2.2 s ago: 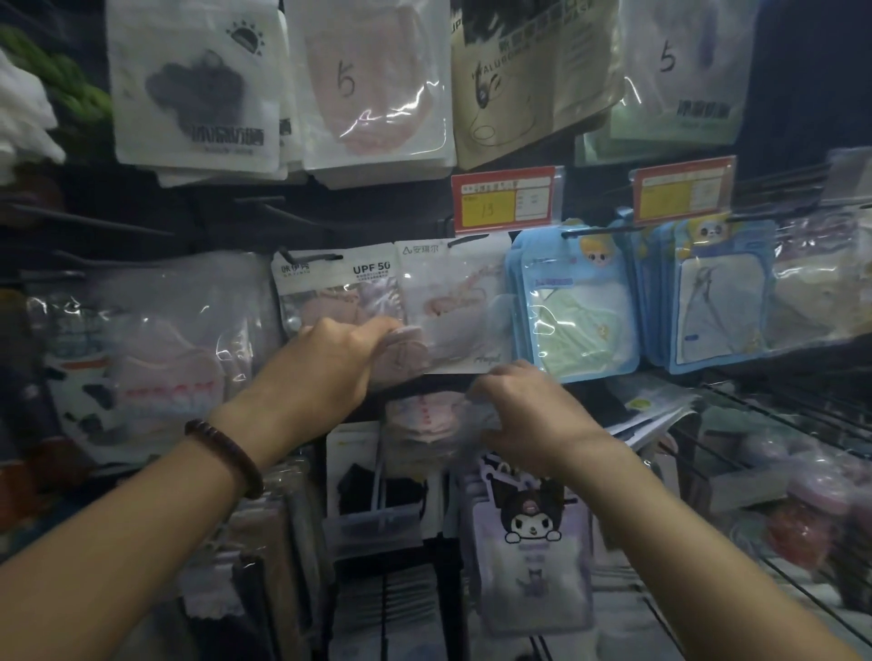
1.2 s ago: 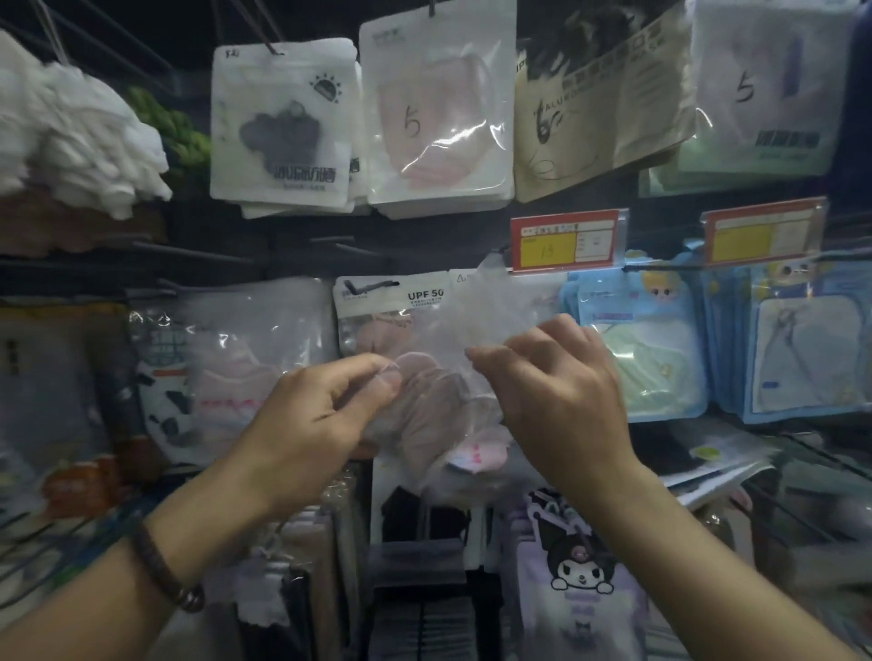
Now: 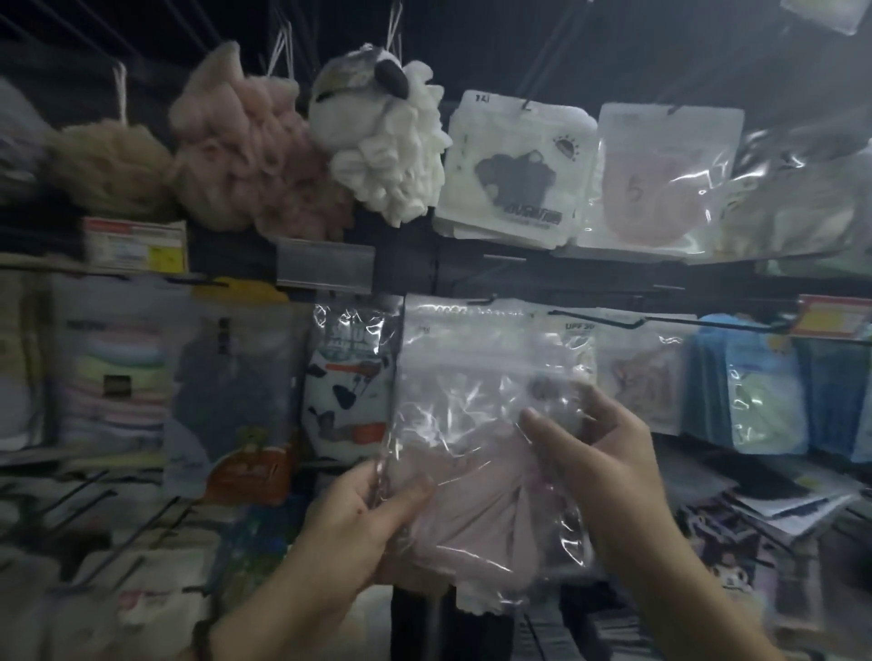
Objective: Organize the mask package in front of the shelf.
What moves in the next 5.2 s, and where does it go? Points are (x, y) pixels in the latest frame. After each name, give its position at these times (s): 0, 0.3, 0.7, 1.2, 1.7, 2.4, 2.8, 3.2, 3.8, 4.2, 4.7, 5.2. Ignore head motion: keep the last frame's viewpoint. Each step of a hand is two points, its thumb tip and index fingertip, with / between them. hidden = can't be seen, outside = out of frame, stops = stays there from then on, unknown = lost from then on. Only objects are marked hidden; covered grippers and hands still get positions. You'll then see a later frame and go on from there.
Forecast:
pink mask in clear bag: hidden hidden (470, 513) (473, 465) (492, 399) (498, 396) (488, 395) (470, 382) hidden hidden hidden hidden
pink mask in clear bag: hidden hidden (405, 436) (378, 482) (345, 518) (350, 479) (340, 471) (353, 460) (471, 426) (491, 403) (487, 400) (472, 384)
pink mask in clear bag: (484, 484) (473, 483) hidden hidden hidden hidden hidden hidden (377, 436) (363, 450) (362, 452) (334, 468)
left hand: (433, 475)/(432, 469) (516, 491)/(430, 388) (404, 417)/(433, 405) (358, 371)/(378, 401) (388, 390)/(424, 298) (389, 345)/(467, 276) (382, 338)/(462, 291) (376, 346)/(388, 341) (419, 331)/(418, 328) (448, 318)/(425, 332) (431, 311)/(424, 349) (374, 336)/(363, 361)
right hand: (523, 417)/(531, 399) (488, 432)/(490, 438) (465, 470)/(449, 412) (489, 435)/(505, 371) (527, 395)/(547, 335) (535, 392)/(554, 317) (531, 377)/(547, 311) (496, 365)/(518, 311) (523, 357)/(539, 318) (553, 332)/(551, 297) (539, 323)/(537, 291) (489, 325)/(512, 289)

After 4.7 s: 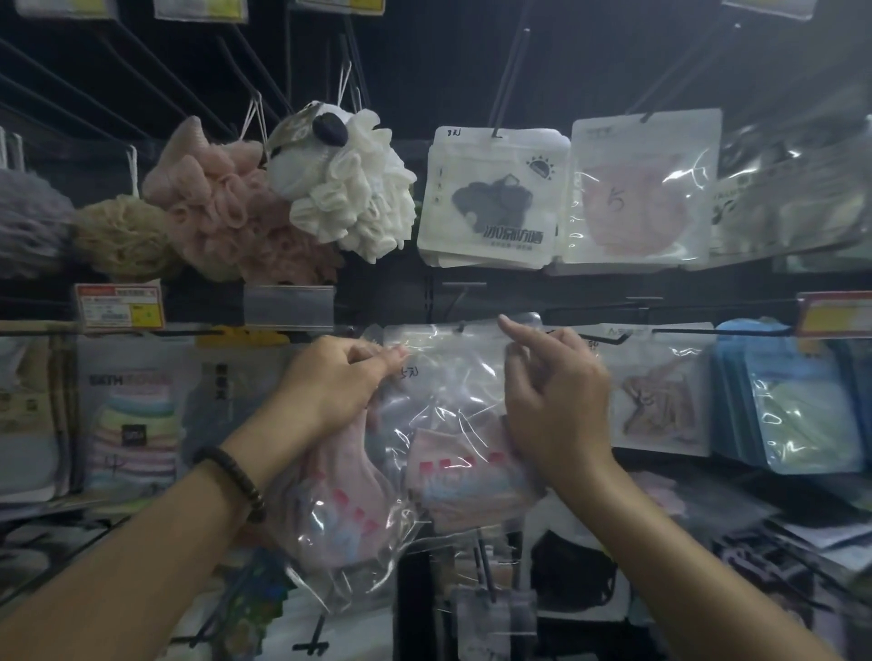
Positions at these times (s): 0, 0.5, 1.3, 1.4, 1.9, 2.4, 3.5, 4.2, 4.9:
pink mask in clear bag: (466, 429) (459, 413) hidden hidden hidden hidden hidden hidden hidden
pink mask in clear bag: (341, 491) (310, 508) (464, 425) (466, 416) (462, 425) (457, 412) (477, 417) stops
left hand: (404, 342)/(401, 381) (344, 372)/(338, 397) (400, 352)/(382, 348) (399, 363)/(385, 361) (411, 376)/(425, 320) (424, 394)/(420, 333) (746, 544)/(689, 486) (713, 512)/(689, 484) (700, 504)/(711, 484)
right hand: (513, 346)/(509, 313) (470, 352)/(493, 313) (531, 357)/(538, 305) (533, 354)/(521, 313) (497, 352)/(495, 314) (469, 384)/(481, 317) (797, 503)/(767, 487) (785, 492)/(773, 484) (822, 507)/(816, 507)

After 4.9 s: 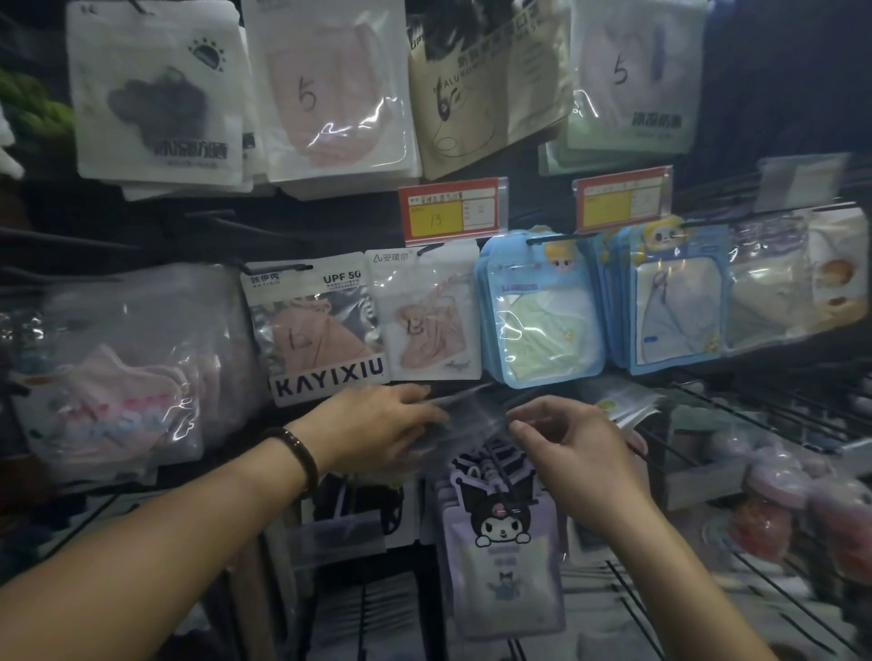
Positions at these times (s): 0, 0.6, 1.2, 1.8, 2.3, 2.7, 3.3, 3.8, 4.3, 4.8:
pink mask in clear bag: (450, 425) (421, 435) (305, 375) (8, 554) outside (15, 393) (5, 396) (79, 384) (16, 369) (16, 369)
left hand: (427, 432)/(452, 409) (385, 393)/(435, 365) (294, 488)/(281, 413) outside outside outside outside outside outside outside
right hand: (514, 421)/(508, 422) (490, 427)/(482, 425) (310, 365)/(307, 379) (94, 442)/(85, 428) (45, 370)/(41, 367) (89, 317)/(59, 281) (117, 319)/(62, 263) (86, 343)/(102, 256) (21, 363)/(69, 299) (68, 359)/(58, 291)

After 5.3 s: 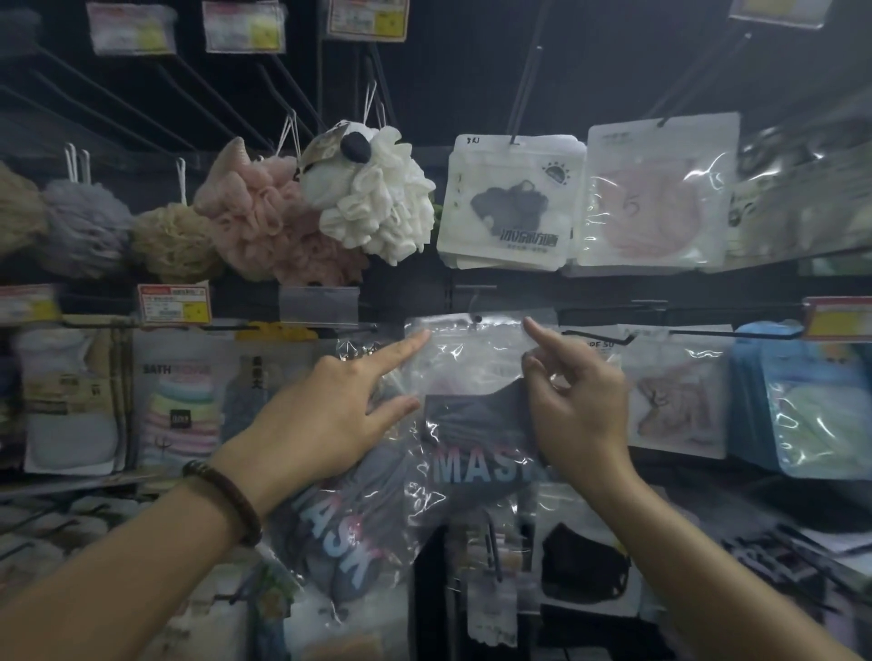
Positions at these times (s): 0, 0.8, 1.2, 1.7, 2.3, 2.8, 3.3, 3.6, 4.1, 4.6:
gray mask in clear bag: (347, 511) (353, 508) (433, 450) (472, 416) (471, 408) (471, 405) (459, 405) stops
pink mask in clear bag: hidden hidden hidden hidden hidden hidden hidden (709, 513) (714, 509) (706, 455)
left hand: (420, 396)/(428, 317) (383, 402)/(390, 336) (400, 378)/(405, 310) (439, 370)/(434, 311) (441, 397)/(434, 334) (471, 420)/(420, 351) (579, 468)/(568, 439) (715, 513)/(699, 491) (680, 539)/(681, 511) (691, 453)/(714, 458)
right hand: (533, 356)/(534, 315) (491, 364)/(507, 327) (501, 399)/(525, 346) (520, 374)/(518, 325) (487, 391)/(501, 328) (481, 411)/(531, 348) (642, 436)/(624, 421) (821, 503)/(804, 496) outside (867, 550)/outside

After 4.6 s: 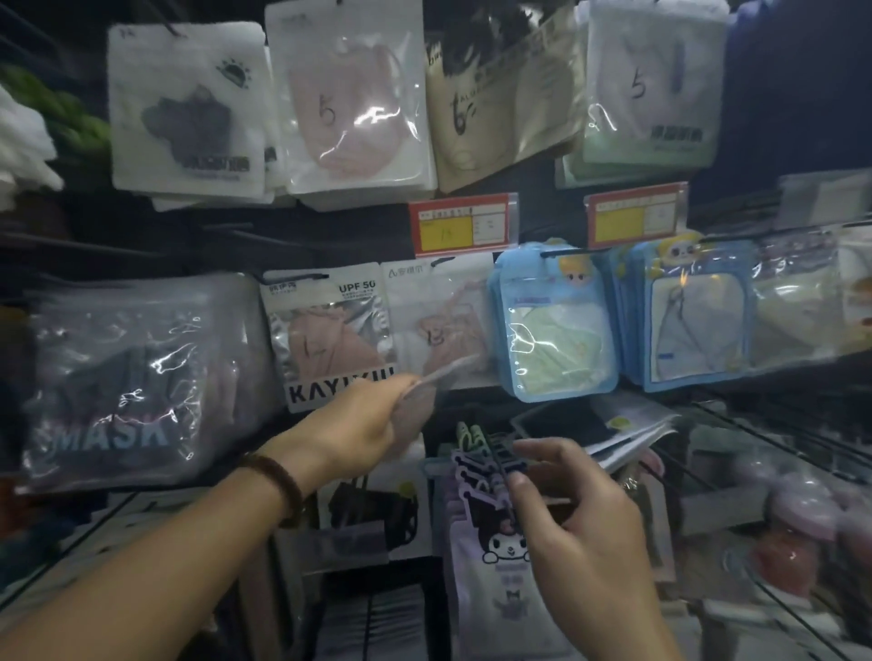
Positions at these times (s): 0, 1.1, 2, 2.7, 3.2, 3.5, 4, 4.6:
pink mask in clear bag: (422, 395) (127, 489) (54, 398) (88, 391) outside hidden hidden hidden
pink mask in clear bag: hidden hidden outside outside outside outside (62, 393) (101, 392)
left hand: (396, 396)/(431, 397) (55, 425)/(107, 432) outside outside outside outside outside outside
right hand: (512, 476)/(512, 460) (188, 407)/(208, 447) (108, 343)/(115, 281) (83, 347)/(140, 276) outside/(24, 286) (52, 364)/(56, 301) (106, 314)/(103, 264) (99, 351)/(145, 281)

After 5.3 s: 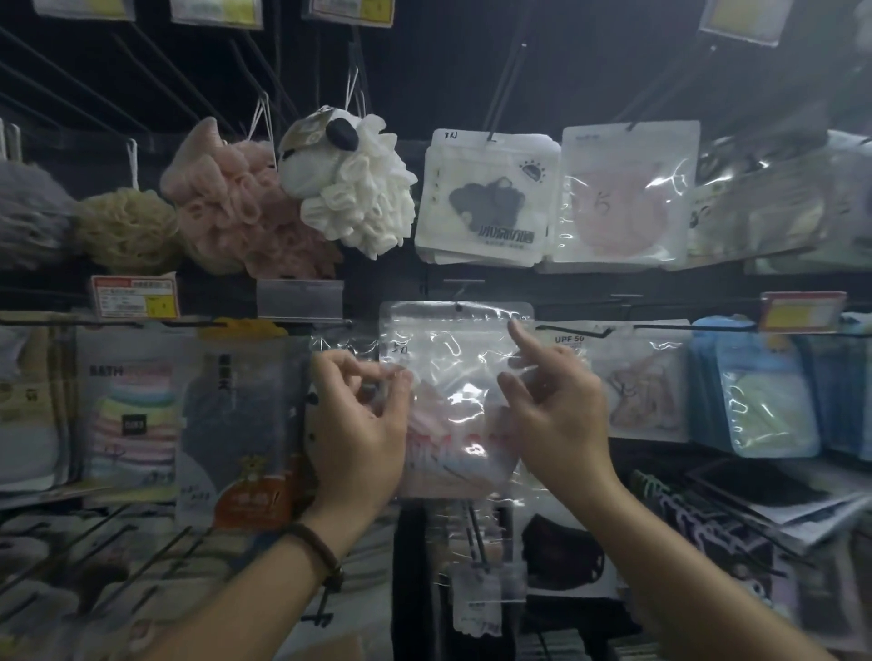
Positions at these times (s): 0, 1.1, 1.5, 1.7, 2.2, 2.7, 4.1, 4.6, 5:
black mask in white package: (766, 484) (766, 484) (766, 484) (766, 484) (796, 512) (738, 500) (735, 485) (774, 577) outside
left hand: (405, 370)/(371, 365) (461, 391)/(443, 359) (830, 540)/(807, 529) outside outside/(866, 509) outside/(805, 472) (793, 531)/(808, 470) outside outside/(732, 624)
right hand: (505, 376)/(518, 321) (531, 403)/(531, 358) (831, 537)/(827, 528) outside outside outside outside outside outside

